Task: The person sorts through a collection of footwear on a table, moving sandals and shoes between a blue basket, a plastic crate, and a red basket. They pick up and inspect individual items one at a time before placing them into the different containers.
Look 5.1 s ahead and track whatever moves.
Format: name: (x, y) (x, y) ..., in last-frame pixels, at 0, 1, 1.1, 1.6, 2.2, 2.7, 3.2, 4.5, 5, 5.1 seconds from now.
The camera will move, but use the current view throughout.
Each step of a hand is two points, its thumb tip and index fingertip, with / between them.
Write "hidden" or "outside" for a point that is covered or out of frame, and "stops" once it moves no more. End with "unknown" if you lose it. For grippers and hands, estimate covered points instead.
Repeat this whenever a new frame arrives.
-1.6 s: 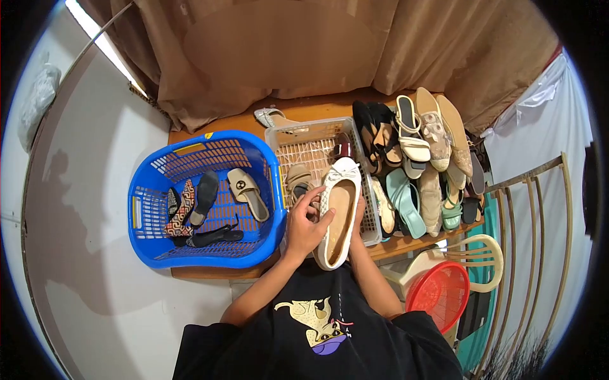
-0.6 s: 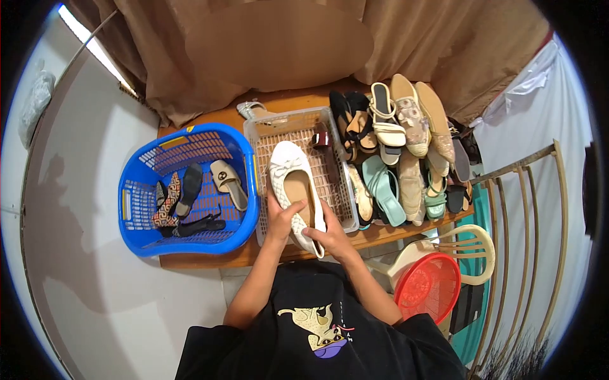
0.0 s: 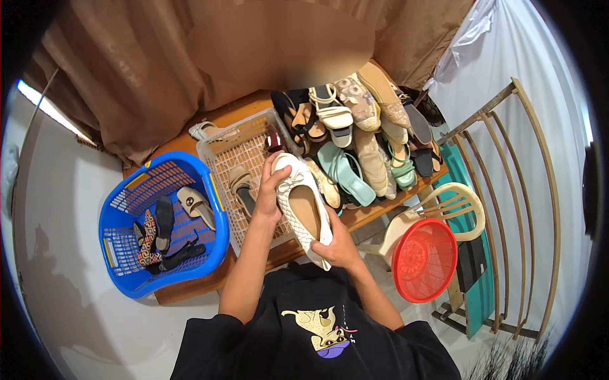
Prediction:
white ballet flat with bow, stacked on a cream flat: (303, 207) (378, 73) (373, 77) (371, 82) (371, 88) (372, 85) stops
left hand: (289, 167)/(285, 150) (380, 36)/(369, 41) (375, 40)/(363, 45) (373, 40)/(361, 41) (332, 100)/(318, 95) (344, 116)/(334, 104) (265, 196)/(260, 189) (268, 225)/(259, 210) (201, 135)/(196, 128) (201, 125)/(197, 120)
right hand: (313, 240)/(321, 203) (399, 83)/(395, 73) (392, 83)/(390, 74) (386, 87)/(387, 74) (383, 88)/(385, 72) (382, 81)/(382, 70) (332, 150)/(327, 136) (284, 211)/(279, 199) (225, 139)/(226, 136) (212, 128)/(213, 124)

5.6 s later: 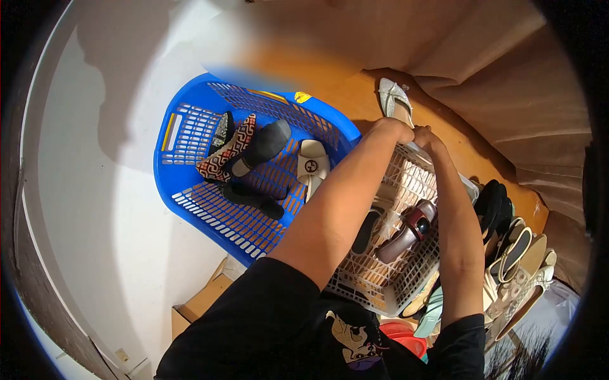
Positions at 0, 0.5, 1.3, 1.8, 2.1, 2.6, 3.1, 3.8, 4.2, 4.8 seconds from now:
white woven cross-strap sandal: (398, 109) (403, 99) (387, 234) stops
red and black geometric-patterned flat: (228, 151) (228, 151) (228, 151) (228, 151) (228, 151) (228, 151) (249, 144) (223, 146) stops
black loafer with beaded toe: (222, 135) (222, 135) (222, 135) (222, 135) (222, 135) (227, 132) (234, 137) (217, 143) (223, 156) (218, 137)
left hand: (405, 142)/(398, 133) (430, 132)/(415, 108) (366, 278)/(375, 266) (316, 302)/(323, 298) (218, 219)/(220, 210) (214, 152)/(217, 141) (223, 168)/(220, 153) (197, 158)/(204, 145) (201, 175)/(210, 161) (197, 170)/(209, 148)
right hand: (405, 141)/(407, 136) (430, 115)/(424, 106) (377, 264)/(387, 250) (373, 269)/(381, 258) (323, 280)/(324, 276) (207, 174)/(206, 159) (208, 182)/(228, 163) (229, 192)/(231, 173) (268, 178)/(259, 152) (238, 190)/(245, 176)

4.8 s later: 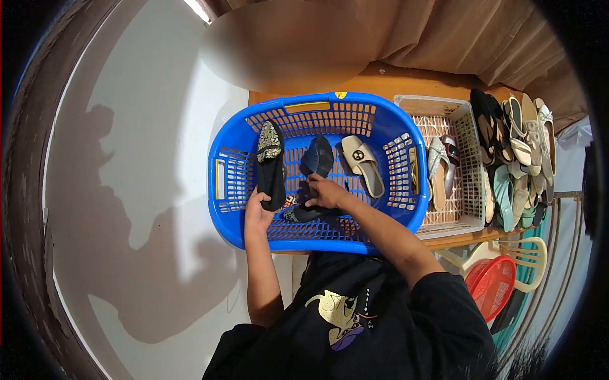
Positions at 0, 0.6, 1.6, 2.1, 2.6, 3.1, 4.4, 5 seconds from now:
black loafer with beaded toe: (271, 164) (288, 169) (298, 174) stops
navy block-heel sandal: (316, 166) (333, 165) (332, 163) (335, 164) (419, 170) (473, 184) (504, 187) (547, 194)
cream slide with round buckle: (363, 165) (363, 165) (359, 160) (398, 158) (458, 162) (485, 174) (514, 209) (554, 215)
left hand: (268, 198)/(268, 177) (278, 181)/(282, 176) (357, 190)/(332, 166) (332, 190)/(336, 169) (433, 189)/(431, 178) (468, 187)/(467, 180) (506, 238)/(502, 209) (543, 242)/(542, 213)
right hand: (309, 204)/(309, 190) (328, 183)/(333, 180) (357, 186)/(367, 154) (410, 176)/(393, 170) (461, 206)/(468, 169) (501, 211)/(507, 174) (521, 220)/(522, 199) (562, 227)/(559, 211)

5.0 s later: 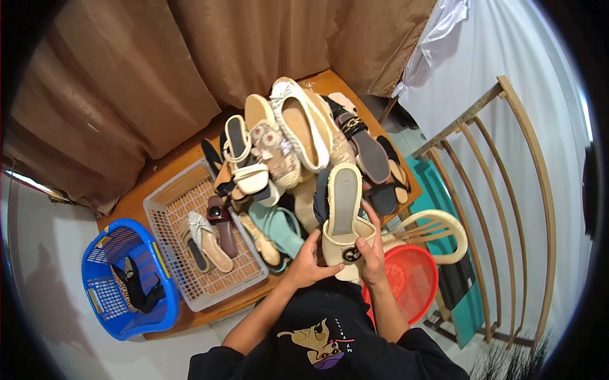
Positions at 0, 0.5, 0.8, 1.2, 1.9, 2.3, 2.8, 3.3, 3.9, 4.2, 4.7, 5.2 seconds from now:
navy block-heel sandal: (322, 198) (371, 143) (353, 125) hidden hidden hidden hidden hidden hidden hidden hidden hidden
cream slide with round buckle: (345, 221) (391, 152) (370, 133) (364, 138) (364, 145) stops
left hand: (343, 267)/(333, 224) (396, 185)/(375, 168) (378, 159)/(364, 149) (375, 168)/(358, 156) (372, 201)/(355, 178) (274, 265)/(271, 252) (213, 277)/(207, 263) (218, 275)/(206, 265) (215, 279)/(206, 266) (206, 289)/(203, 277) (124, 301)/(116, 295) (126, 301)/(121, 294)
right hand: (360, 238)/(365, 204) (403, 149)/(398, 142) (381, 131)/(375, 123) (374, 140)/(375, 128) (364, 173)/(362, 145) (283, 255)/(272, 240) (225, 281)/(214, 262) (221, 276)/(210, 260) (224, 282)/(210, 264) (226, 282)/(211, 264) (166, 277)/(156, 272) (146, 301)/(136, 295)

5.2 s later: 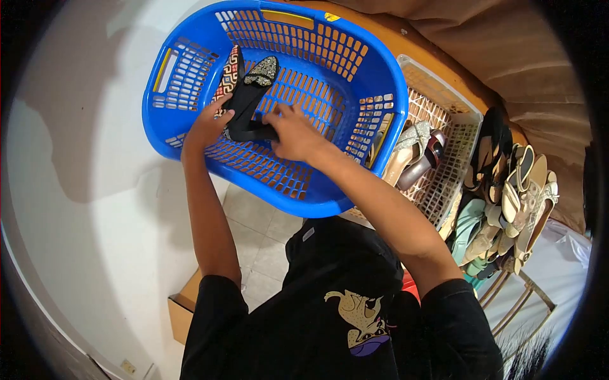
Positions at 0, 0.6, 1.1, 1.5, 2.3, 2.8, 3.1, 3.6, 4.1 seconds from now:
black loafer with beaded toe: (251, 93) (251, 93) (255, 105) (256, 106) (288, 89) (283, 109) (280, 87) (402, 93) (454, 135)
black low-heel slingback shoe: (256, 132) (259, 135) (268, 135) (275, 124) (281, 126) (276, 142) (267, 124) (307, 100) (410, 235)
left hand: (231, 112)/(228, 94) (241, 121)/(243, 103) (250, 128)/(242, 98) (247, 131)/(240, 124) (255, 133)/(253, 122) (256, 143)/(261, 126) (247, 105)/(256, 89) (303, 69)/(294, 42) (445, 184)/(448, 166)
right hand: (277, 144)/(267, 122) (277, 152)/(267, 131) (278, 145)/(276, 143) (292, 123)/(295, 115) (294, 99)/(305, 92) (294, 141)/(304, 129) (290, 130)/(289, 114) (405, 149)/(415, 106) (442, 210)/(461, 161)

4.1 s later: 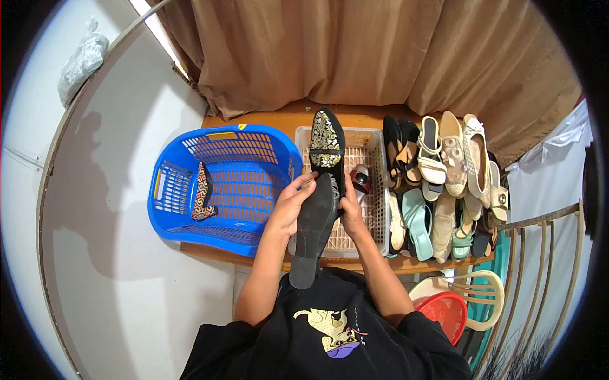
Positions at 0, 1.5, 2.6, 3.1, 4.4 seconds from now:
black loafer with beaded toe: (327, 155) (377, 189) (361, 196) (363, 202) (370, 204)
black low-heel slingback shoe: (315, 228) (385, 234) (390, 228) (389, 229) (386, 232)
left hand: (311, 182)/(318, 173) (381, 194)/(369, 185) (340, 175)/(373, 176) (346, 172)/(369, 175) (375, 209)/(381, 211)
right hand: (337, 203)/(340, 167) (388, 241)/(395, 203) (410, 223)/(400, 209) (400, 258)/(399, 230) (386, 246)/(396, 220)

